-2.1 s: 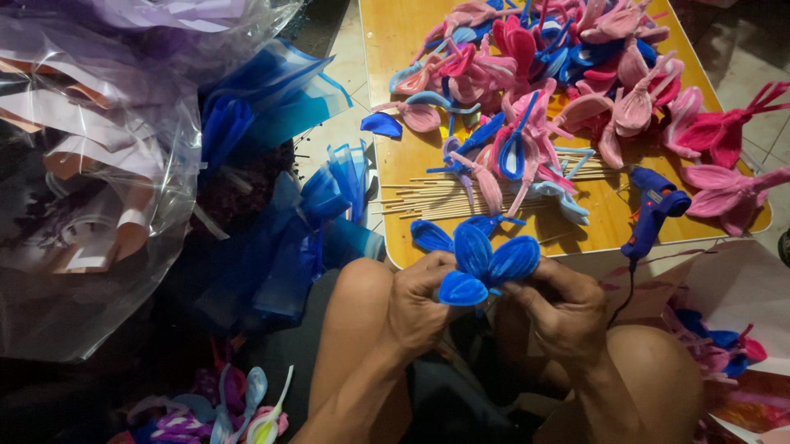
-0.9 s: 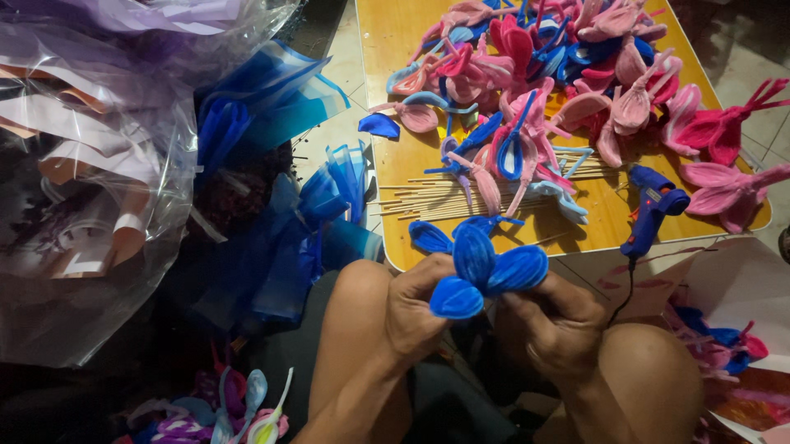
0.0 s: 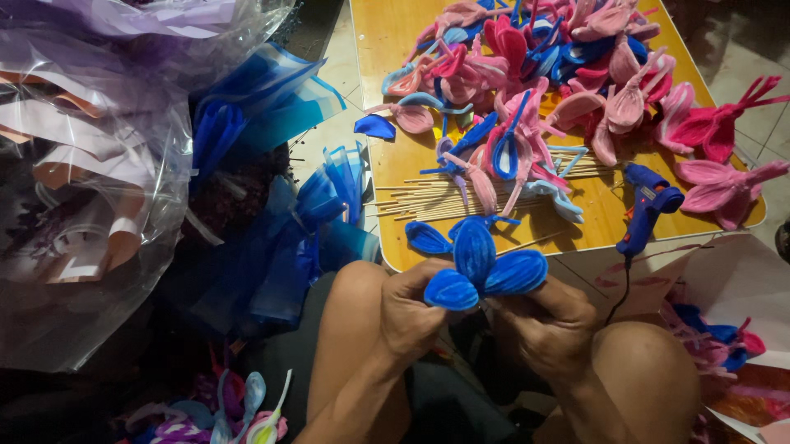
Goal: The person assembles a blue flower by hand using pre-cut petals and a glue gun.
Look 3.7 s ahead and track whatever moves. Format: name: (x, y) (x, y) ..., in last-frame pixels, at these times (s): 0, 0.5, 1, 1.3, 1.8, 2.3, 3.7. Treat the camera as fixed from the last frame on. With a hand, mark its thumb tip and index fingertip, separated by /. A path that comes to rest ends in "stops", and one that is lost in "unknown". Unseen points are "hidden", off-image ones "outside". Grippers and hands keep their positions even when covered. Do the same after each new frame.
three-petal blue flower: (481, 270) (481, 269) (482, 268) (480, 268) (476, 265) (468, 256) (477, 270)
left hand: (476, 303)/(463, 283) (475, 301)/(467, 291) (474, 297)/(466, 298) (476, 301)/(467, 293) (461, 289)/(462, 302) (462, 289)/(456, 285) (468, 298)/(463, 310)
right hand: (490, 296)/(498, 285) (487, 298)/(498, 289) (499, 298)/(503, 305) (490, 302)/(498, 300) (486, 303)/(492, 293) (481, 292)/(482, 288) (487, 298)/(485, 287)

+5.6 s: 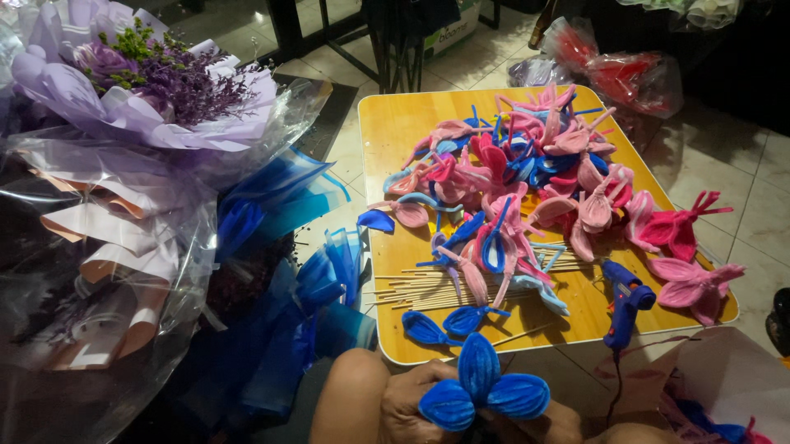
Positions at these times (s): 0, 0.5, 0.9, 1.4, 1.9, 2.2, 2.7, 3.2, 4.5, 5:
three-petal blue flower: (481, 386) (481, 389) (479, 387) (382, 300) (416, 299) (419, 310) (420, 304) stops
blue pipe-cleaner petal: (423, 328) (423, 328) (423, 328) (422, 331) (488, 314) (526, 306) (464, 365) (438, 357) (435, 352) (427, 346)
blue hot glue gun: (625, 300) (625, 300) (625, 300) (625, 300) (625, 300) (625, 300) (625, 300) (629, 295) (543, 383) (537, 387)
left hand: (466, 427)/(467, 406) (466, 430)/(467, 409) (473, 415)/(463, 399) (387, 328)/(386, 323) (415, 324)/(412, 310) (418, 329)/(416, 333) (466, 384)/(464, 370) (444, 373)/(435, 342) (441, 365)/(442, 361) (431, 358)/(433, 359)

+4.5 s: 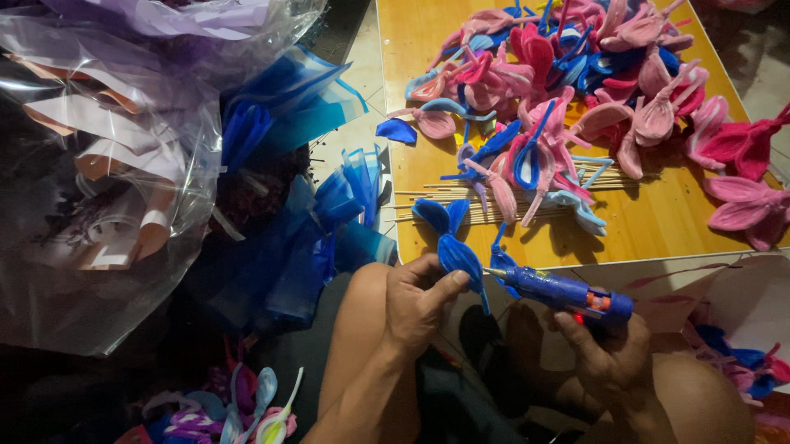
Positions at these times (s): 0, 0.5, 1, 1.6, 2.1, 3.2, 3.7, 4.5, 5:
blue pipe-cleaner petal: (459, 260) (451, 255) (444, 253) (451, 256) (452, 255) (464, 262) (478, 274) stops
blue pipe-cleaner petal: (504, 264) (504, 264) (504, 264) (504, 264) (504, 264) (554, 270) (527, 280) (519, 277) (522, 276)
blue hot glue gun: (570, 297) (563, 301) (671, 250) (671, 225) (681, 210) stops
left hand: (464, 275)/(465, 271) (455, 268)/(456, 269) (443, 263)/(447, 262) (449, 266)/(454, 266) (450, 265)/(452, 264) (468, 272)/(464, 274) (485, 285)/(477, 284) (493, 291)/(486, 283) (492, 304)/(486, 288)
right hand: (562, 316)/(565, 313) (557, 323)/(567, 324) (649, 258)/(661, 275) (649, 234)/(667, 250) (656, 206)/(675, 229) (560, 273)/(552, 266) (537, 279)/(533, 270) (523, 279)/(527, 272) (518, 293)/(526, 278)

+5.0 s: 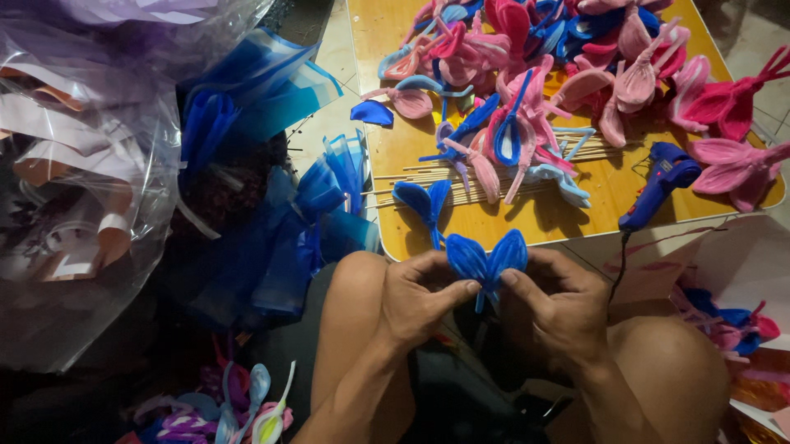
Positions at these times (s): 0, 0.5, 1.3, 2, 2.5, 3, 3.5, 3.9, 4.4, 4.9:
blue pipe-cleaner petal: (467, 258) (466, 255) (467, 257) (469, 255) (462, 249) (465, 247) (469, 251) (473, 252) (467, 241) (484, 252)
blue pipe-cleaner petal: (507, 255) (515, 255) (506, 256) (505, 254) (504, 249) (508, 251) (508, 253) (508, 255) (506, 249) (517, 275)
right hand: (505, 273)/(512, 257) (513, 271)/(521, 256) (503, 273)/(511, 258) (501, 275)/(509, 258) (494, 281)/(492, 271) (494, 281)/(490, 272) (492, 283)/(487, 271) (488, 280)/(487, 277) (503, 267)/(502, 258) (542, 250)/(531, 271)

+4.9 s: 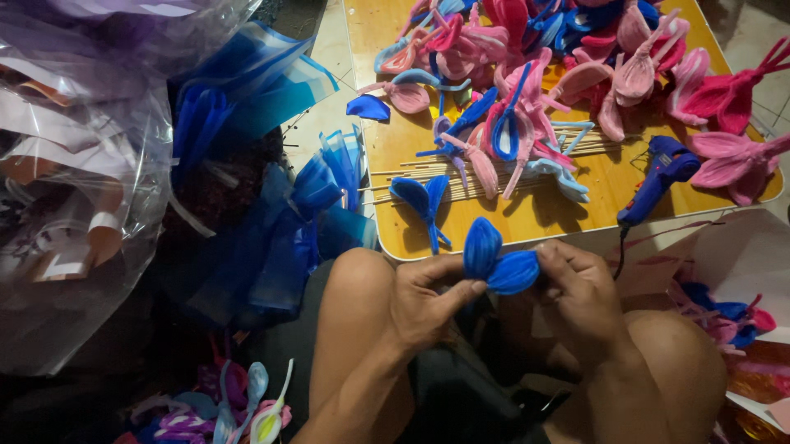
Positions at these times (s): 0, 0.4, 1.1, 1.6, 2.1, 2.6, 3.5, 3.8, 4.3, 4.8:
blue pipe-cleaner petal: (481, 248) (492, 256) (562, 243) (507, 271) (497, 281) (514, 305) (476, 245) (476, 246) (530, 221) (497, 227)
blue pipe-cleaner petal: (515, 271) (525, 281) (581, 271) (532, 290) (524, 308) (535, 339) (516, 248) (514, 248) (566, 228) (532, 228)
left hand: (486, 281)/(482, 266) (496, 293)/(493, 273) (450, 258)/(452, 251) (479, 271)/(475, 248) (488, 288)/(488, 269) (504, 310)/(507, 294) (489, 281)/(484, 271) (490, 281)/(485, 271) (422, 242)/(422, 239) (433, 213)/(395, 195)
right hand: (540, 245)/(528, 268) (538, 255)/(541, 279) (601, 247)/(586, 252) (542, 264)/(537, 268) (539, 269)/(525, 273) (514, 278)/(513, 297) (508, 272)/(504, 262) (504, 272)/(501, 264) (558, 246)/(554, 253) (522, 245)/(521, 248)

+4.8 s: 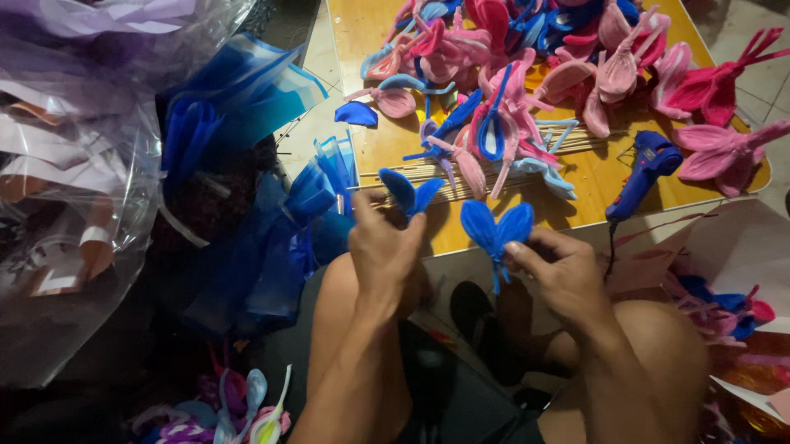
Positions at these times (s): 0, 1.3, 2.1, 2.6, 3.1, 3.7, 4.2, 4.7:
three-petal blue flower: (410, 195) (429, 241) (419, 233) (428, 257) (472, 267) (470, 277) (447, 256) (437, 244)
blue pipe-cleaner petal: (479, 227) (403, 217) stops
blue pipe-cleaner petal: (513, 227) (432, 208) stops
blue hot glue gun: (646, 171) (649, 166) (569, 265) (566, 258) (569, 260) (545, 254) (600, 253) (544, 273)
left hand: (421, 215)/(382, 199) (438, 281)/(417, 263) (432, 266)/(414, 253) (455, 291)/(423, 236) (460, 288)/(482, 254) (479, 316)/(474, 296) (448, 281)/(454, 248) (432, 273)/(433, 234)
right hand: (510, 244)/(509, 248) (614, 182)/(635, 182) (552, 291)/(579, 252) (518, 276)/(520, 254) (527, 273)/(544, 253) (502, 265)/(517, 248) (572, 263)/(582, 239) (523, 285)/(536, 278)

